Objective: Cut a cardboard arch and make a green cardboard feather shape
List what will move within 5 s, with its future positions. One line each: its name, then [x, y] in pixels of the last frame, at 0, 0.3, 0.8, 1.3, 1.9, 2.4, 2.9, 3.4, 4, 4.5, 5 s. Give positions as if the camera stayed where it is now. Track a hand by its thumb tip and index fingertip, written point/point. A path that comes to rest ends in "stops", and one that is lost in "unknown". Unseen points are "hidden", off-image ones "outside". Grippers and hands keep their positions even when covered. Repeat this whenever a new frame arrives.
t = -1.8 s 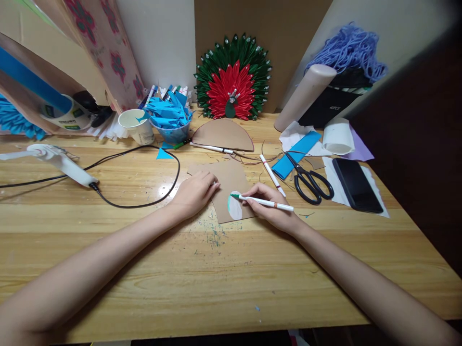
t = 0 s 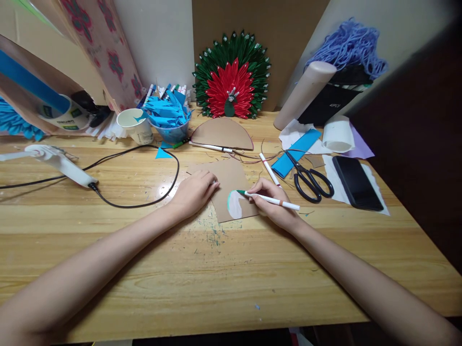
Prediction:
white marker with dark green tip and brown band: [269, 199] [266, 196] [264, 201] [262, 202] [266, 201] [266, 203] [265, 197] [283, 231] [261, 147] hidden hidden
clear bowl of blue paper pieces: [169, 118] [169, 118] [169, 118] [169, 118] [169, 118] [169, 118] [169, 118] [169, 118] [167, 123] [170, 132] [160, 126]
left hand: [218, 184]/[215, 187] [218, 184]/[215, 188] [218, 184]/[215, 188] [218, 184]/[214, 188] [218, 184]/[214, 187] [218, 184]/[214, 187] [223, 192]/[224, 193] [217, 212]/[219, 212] [155, 134]/[161, 139] [158, 149]/[164, 148] [142, 136]/[143, 134]
right hand: [251, 195]/[252, 196] [251, 192]/[246, 187] [246, 199]/[242, 196] [245, 201]/[242, 198] [248, 199]/[246, 199] [246, 201]/[245, 204] [250, 200]/[238, 192] [248, 218]/[235, 217] [249, 144]/[232, 142] [155, 95]/[152, 102] [153, 99]/[147, 104]

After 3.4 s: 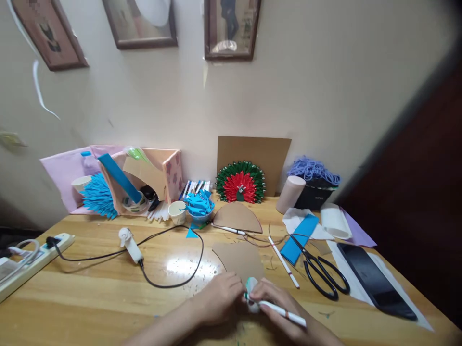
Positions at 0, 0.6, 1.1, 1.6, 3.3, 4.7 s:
white marker with dark green tip and brown band: [276, 309] [274, 247] hidden hidden [272, 244] [272, 244]
clear bowl of blue paper pieces: [199, 209] [201, 210] [203, 218] [200, 216] [204, 220] [205, 225]
left hand: [240, 300]/[241, 301] [195, 221]/[198, 223] [196, 232]/[199, 231] [190, 226]/[190, 224] [193, 231]/[198, 235] [191, 238]/[198, 241]
right hand: [266, 308]/[255, 306] [261, 230]/[248, 227] [195, 190]/[192, 193] [192, 191]/[188, 193] [205, 196]/[206, 197] [199, 189]/[201, 187]

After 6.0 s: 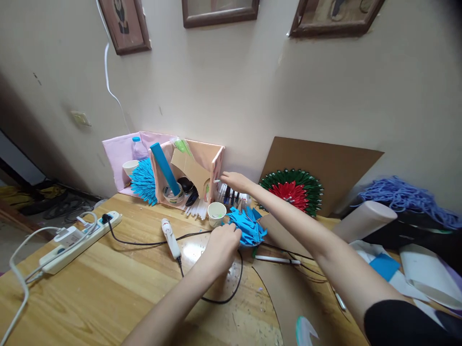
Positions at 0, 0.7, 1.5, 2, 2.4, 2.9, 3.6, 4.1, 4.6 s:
white marker with light green tip and pink band: [222, 181] [372, 320] outside outside outside outside outside outside outside
left hand: [239, 239]/[239, 241] [274, 322]/[266, 341] [300, 312]/[299, 317] stops
right hand: [225, 183]/[222, 184] [369, 328]/[348, 321] outside/[325, 338] outside outside outside outside outside outside

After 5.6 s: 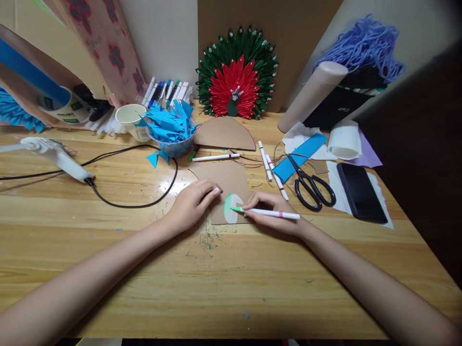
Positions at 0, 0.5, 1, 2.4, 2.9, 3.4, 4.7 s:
right hand: [247, 210]/[246, 208] [248, 211]/[248, 211] [249, 215]/[249, 214] [252, 211]/[242, 214] [252, 213]/[243, 216] [251, 218]/[242, 221] [254, 220]/[246, 225]

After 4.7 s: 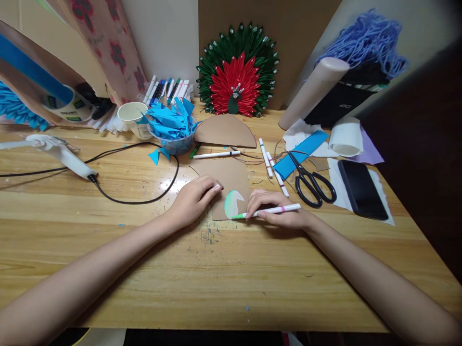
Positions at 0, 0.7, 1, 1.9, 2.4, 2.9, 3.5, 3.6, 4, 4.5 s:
white marker with light green tip and pink band: [267, 211] [267, 210] [266, 206] [267, 210] [270, 211] [270, 207] [267, 199] stops
right hand: [254, 216]/[247, 220] [254, 213]/[247, 217] [254, 212]/[246, 215] [254, 213]/[248, 216] [255, 213]/[250, 217] [255, 205]/[250, 208] [256, 198]/[248, 199] stops

